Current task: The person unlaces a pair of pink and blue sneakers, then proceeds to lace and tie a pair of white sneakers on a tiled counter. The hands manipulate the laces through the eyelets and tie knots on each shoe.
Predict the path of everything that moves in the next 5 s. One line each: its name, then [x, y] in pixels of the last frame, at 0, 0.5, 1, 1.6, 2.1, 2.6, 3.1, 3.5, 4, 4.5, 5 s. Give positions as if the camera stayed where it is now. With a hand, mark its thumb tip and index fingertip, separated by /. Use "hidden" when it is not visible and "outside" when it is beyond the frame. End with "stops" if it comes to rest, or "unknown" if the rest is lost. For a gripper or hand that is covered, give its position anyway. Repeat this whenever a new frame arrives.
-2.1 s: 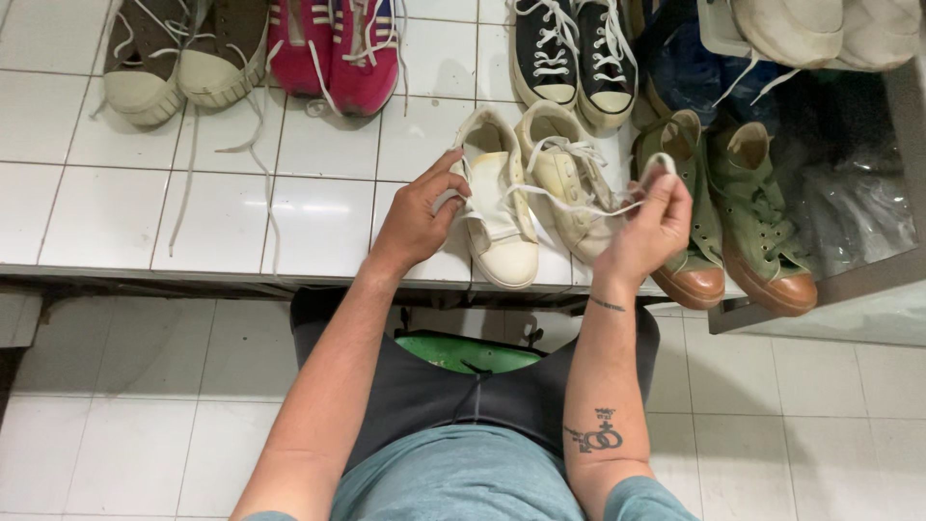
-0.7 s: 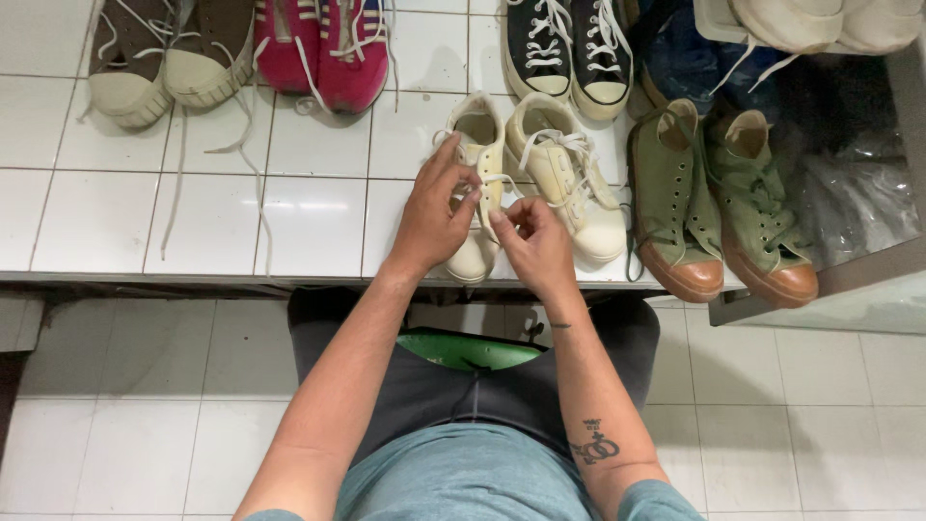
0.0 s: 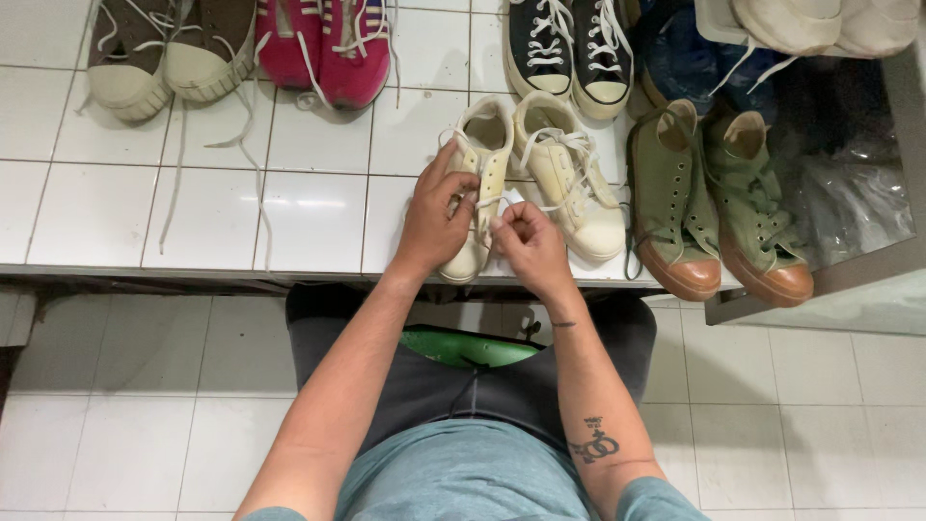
left hand: [475, 196]/[476, 186] [489, 184]/[477, 182] [503, 206]/[482, 198] [360, 102]/[362, 104] [499, 232]/[507, 214] [505, 231]/[503, 228] [542, 213]/[564, 202] [496, 220]/[518, 209] [499, 222]/[510, 177] [498, 228]/[508, 169] [464, 222]/[467, 194]
right hand: [494, 221]/[501, 227] [502, 245]/[502, 257] [514, 233]/[501, 227] [510, 253]/[505, 265] [532, 238]/[522, 244] [574, 231]/[560, 230] [535, 220]/[533, 215] [686, 214]/[675, 205] [575, 207]/[655, 164] [547, 203]/[550, 202] [507, 220]/[513, 205]

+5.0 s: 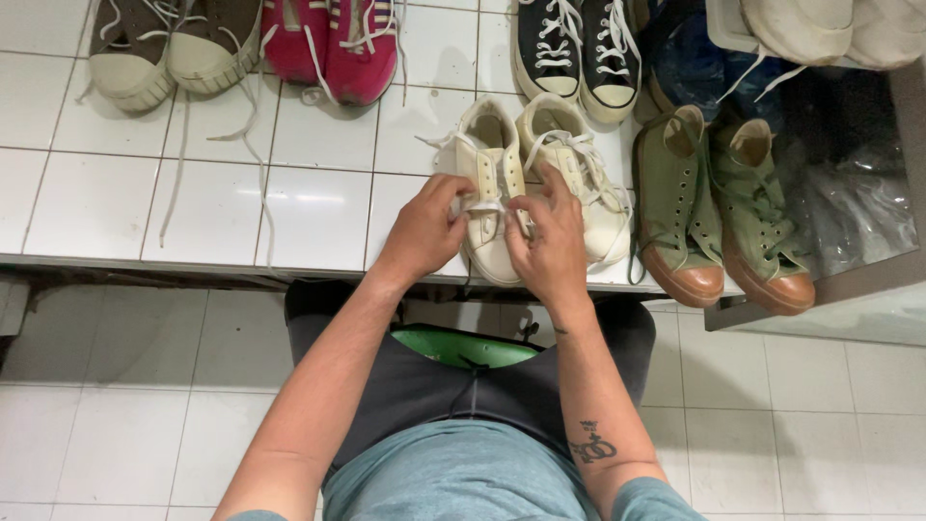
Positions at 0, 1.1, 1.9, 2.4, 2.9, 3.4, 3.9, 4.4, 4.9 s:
left hand: [464, 219]/[468, 191] [487, 223]/[477, 224] [459, 236]/[454, 208] [481, 212]/[471, 216] [464, 218]/[468, 222] [435, 212]/[444, 215] [448, 204]/[437, 179] [349, 164]/[342, 171] [474, 233]/[458, 221]
right hand: [507, 218]/[514, 203] [564, 152]/[602, 110] [492, 189]/[505, 198] [481, 189]/[490, 206] [488, 190]/[493, 175] [473, 184]/[489, 191] [473, 180]/[484, 193] [475, 181]/[483, 188] [473, 182]/[481, 195]

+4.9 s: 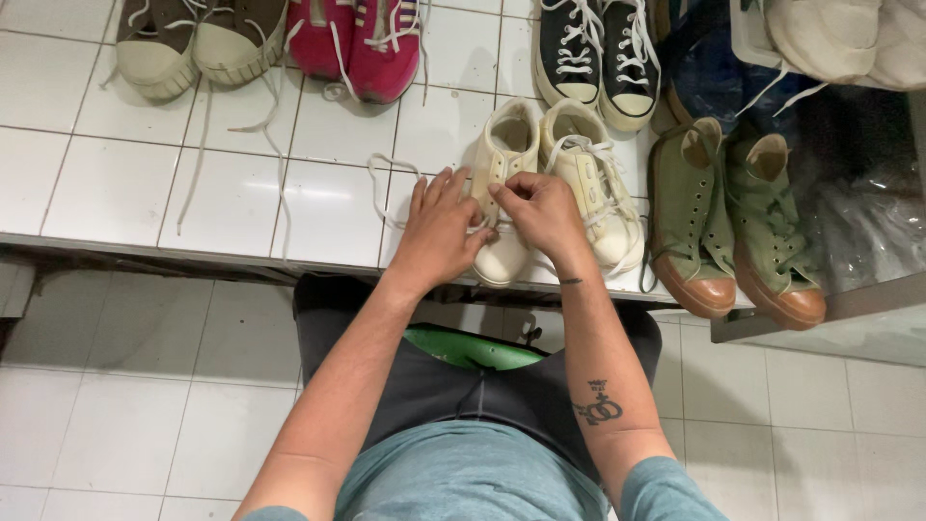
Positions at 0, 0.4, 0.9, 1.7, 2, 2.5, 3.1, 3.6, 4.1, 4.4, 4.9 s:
cream white sneaker: [503, 191] [481, 196] [467, 190] [470, 210] [465, 209] [469, 201] [463, 203] [462, 214] [467, 199] [473, 131] [472, 66]
cream white sneaker: [592, 185] [592, 185] [592, 185] [592, 185] [592, 185] [592, 185] [592, 185] [592, 185] [584, 197] [593, 200] [513, 227]
left hand: [491, 236]/[476, 224] [414, 192]/[411, 198] [430, 212]/[405, 171] [472, 142]/[471, 101] [482, 23]/outside [458, 59]/[459, 48] [460, 169]/[466, 154] [457, 180]/[460, 164] [497, 293]/[478, 224] [481, 224]/[466, 165] [494, 212]/[489, 179]
right hand: [493, 185]/[500, 199] [476, 190]/[485, 205] [470, 184]/[468, 179] [524, 120]/[523, 82] [498, 22]/[469, 26] [507, 85]/[510, 109] [492, 98]/[513, 101] [472, 106]/[473, 69] [569, 220]/[595, 174] [586, 242]/[636, 193] [508, 261]/[535, 216]

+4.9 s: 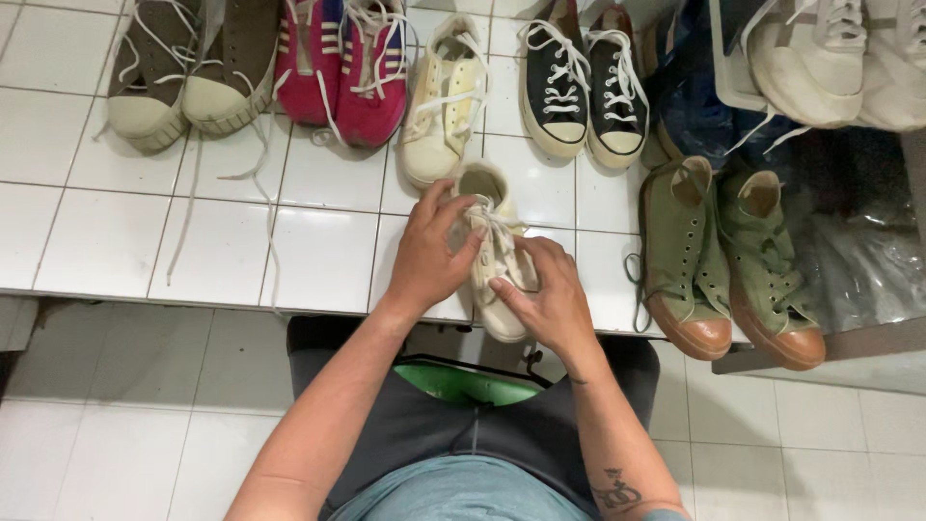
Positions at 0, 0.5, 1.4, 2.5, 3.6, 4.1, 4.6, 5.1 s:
cream white sneaker: [493, 252] [477, 268] [480, 257] [486, 249] [491, 245] [499, 241] [498, 242] [484, 244]
left hand: [478, 235]/[470, 202] [426, 193]/[423, 180] [460, 230]/[453, 200] [459, 212]/[453, 195] [469, 183]/[474, 179] [269, 74]/[264, 67] [480, 226]/[474, 186] [451, 207]/[440, 187]
right hand: [494, 283]/[519, 237] [521, 237]/[527, 232] [483, 237]/[497, 180] [498, 241]/[511, 204] [488, 229]/[514, 183] [504, 220]/[524, 189] [523, 209]/[517, 200] [494, 219]/[509, 200]

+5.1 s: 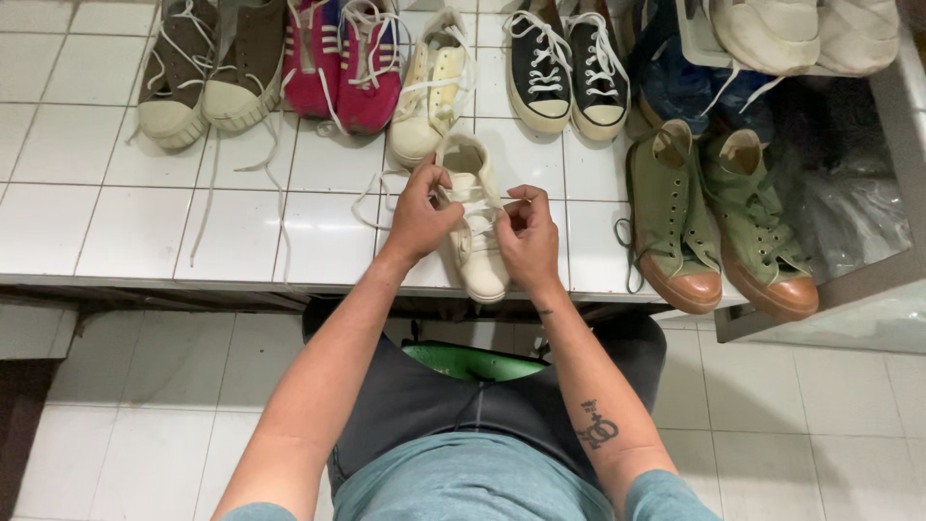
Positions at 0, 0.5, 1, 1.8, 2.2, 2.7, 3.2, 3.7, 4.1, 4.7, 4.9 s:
left hand: [458, 204]/[446, 186] [446, 221]/[447, 201] [450, 202]/[470, 180] [454, 190]/[467, 173] [425, 207]/[443, 193] [432, 204]/[441, 172] [431, 207]/[434, 159] [433, 211]/[435, 161] [430, 211]/[432, 181] [461, 219]/[441, 192] [461, 207]/[438, 181]
right hand: [498, 212]/[512, 194] [474, 222]/[489, 201] [497, 196]/[496, 191] [507, 185]/[508, 189] [551, 172]/[544, 169] [484, 200]/[486, 195] [551, 172]/[550, 159] [592, 153]/[598, 138] [561, 157]/[568, 146] [462, 194]/[471, 192] [467, 188]/[473, 198]

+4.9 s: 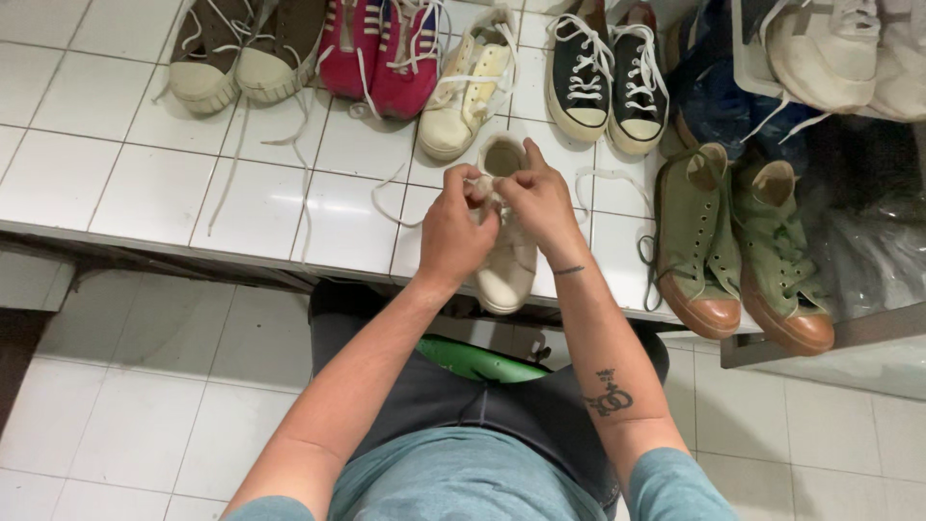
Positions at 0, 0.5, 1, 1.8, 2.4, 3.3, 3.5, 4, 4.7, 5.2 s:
cream white sneaker: [503, 224] [490, 229] [492, 230] [495, 230] [503, 232] [498, 232] [498, 228] [493, 237] [478, 222] [473, 218]
left hand: [495, 205]/[477, 175] [484, 202]/[472, 169] [476, 215]/[462, 201] [496, 212]/[492, 211] [506, 206]/[493, 206] [481, 203]/[473, 202] [344, 150]/[353, 157] [487, 258]/[494, 182] [464, 225]/[469, 182] [470, 224]/[481, 199]
right hand: [501, 186]/[504, 197] [497, 192]/[499, 201] [494, 191]/[499, 201] [500, 187]/[503, 200] [508, 192]/[512, 205] [500, 190]/[504, 204] [504, 188]/[509, 205] [511, 229]/[502, 212] [661, 163]/[646, 194] [608, 181]/[649, 148]

